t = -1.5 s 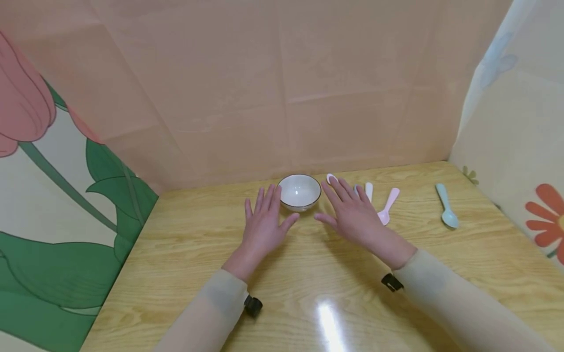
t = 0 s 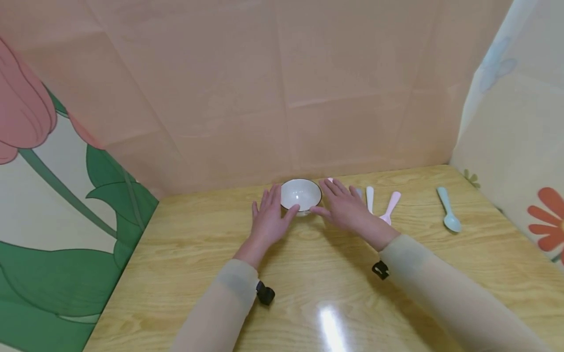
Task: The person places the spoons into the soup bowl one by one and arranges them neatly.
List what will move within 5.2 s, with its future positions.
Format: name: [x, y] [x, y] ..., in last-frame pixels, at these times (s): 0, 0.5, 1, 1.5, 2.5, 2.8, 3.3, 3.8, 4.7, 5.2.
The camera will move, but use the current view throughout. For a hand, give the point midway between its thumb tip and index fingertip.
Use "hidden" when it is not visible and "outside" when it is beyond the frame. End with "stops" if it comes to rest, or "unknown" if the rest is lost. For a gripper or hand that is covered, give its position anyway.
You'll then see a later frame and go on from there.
white bowl with dark rim: [300, 196] [300, 196] [300, 197] [300, 200] [297, 211] stops

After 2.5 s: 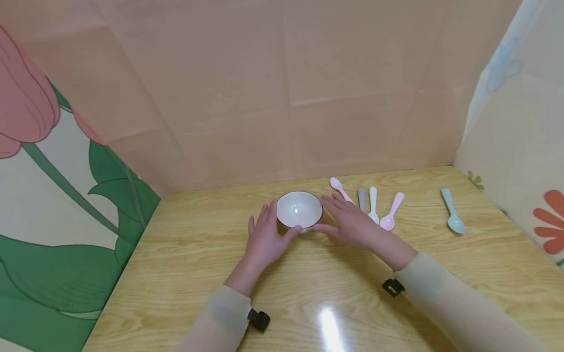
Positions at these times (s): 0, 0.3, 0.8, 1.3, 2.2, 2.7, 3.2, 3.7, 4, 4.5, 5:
pink plastic spoon: [343, 193] [343, 193] [343, 193] [343, 193] [343, 193] [343, 193] [332, 198] [324, 201] stops
right hand: [328, 213] [328, 214] [341, 200] [357, 193] [357, 195] [358, 199] [356, 201] [356, 206] [357, 207] [357, 206] [358, 200]

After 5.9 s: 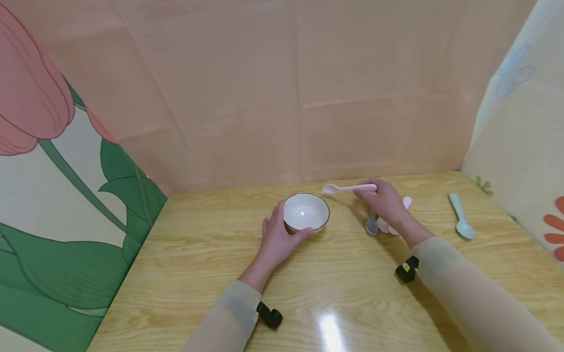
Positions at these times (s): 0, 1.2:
pink plastic spoon: [349, 189] [341, 176]
right hand: [367, 190] [352, 169]

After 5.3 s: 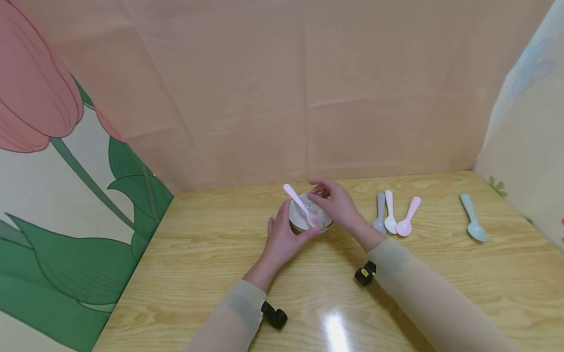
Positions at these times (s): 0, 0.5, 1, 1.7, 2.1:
right hand: [319, 189] [336, 188] [366, 186] [389, 190] [392, 195]

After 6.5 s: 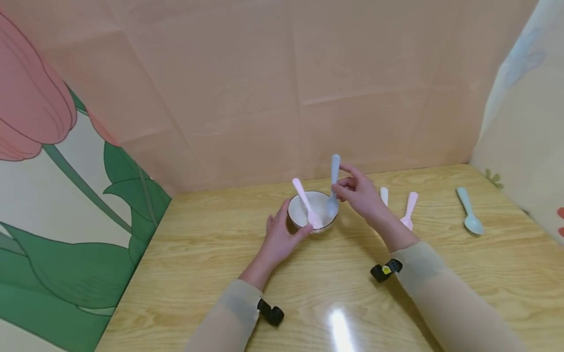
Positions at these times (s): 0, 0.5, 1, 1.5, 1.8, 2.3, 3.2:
blue-gray plastic spoon: [334, 186] [320, 192] [316, 194] [313, 197] [313, 198] [311, 200] hidden
right hand: [345, 174] [331, 180] [326, 182] [323, 183] [322, 186] [321, 188] unknown

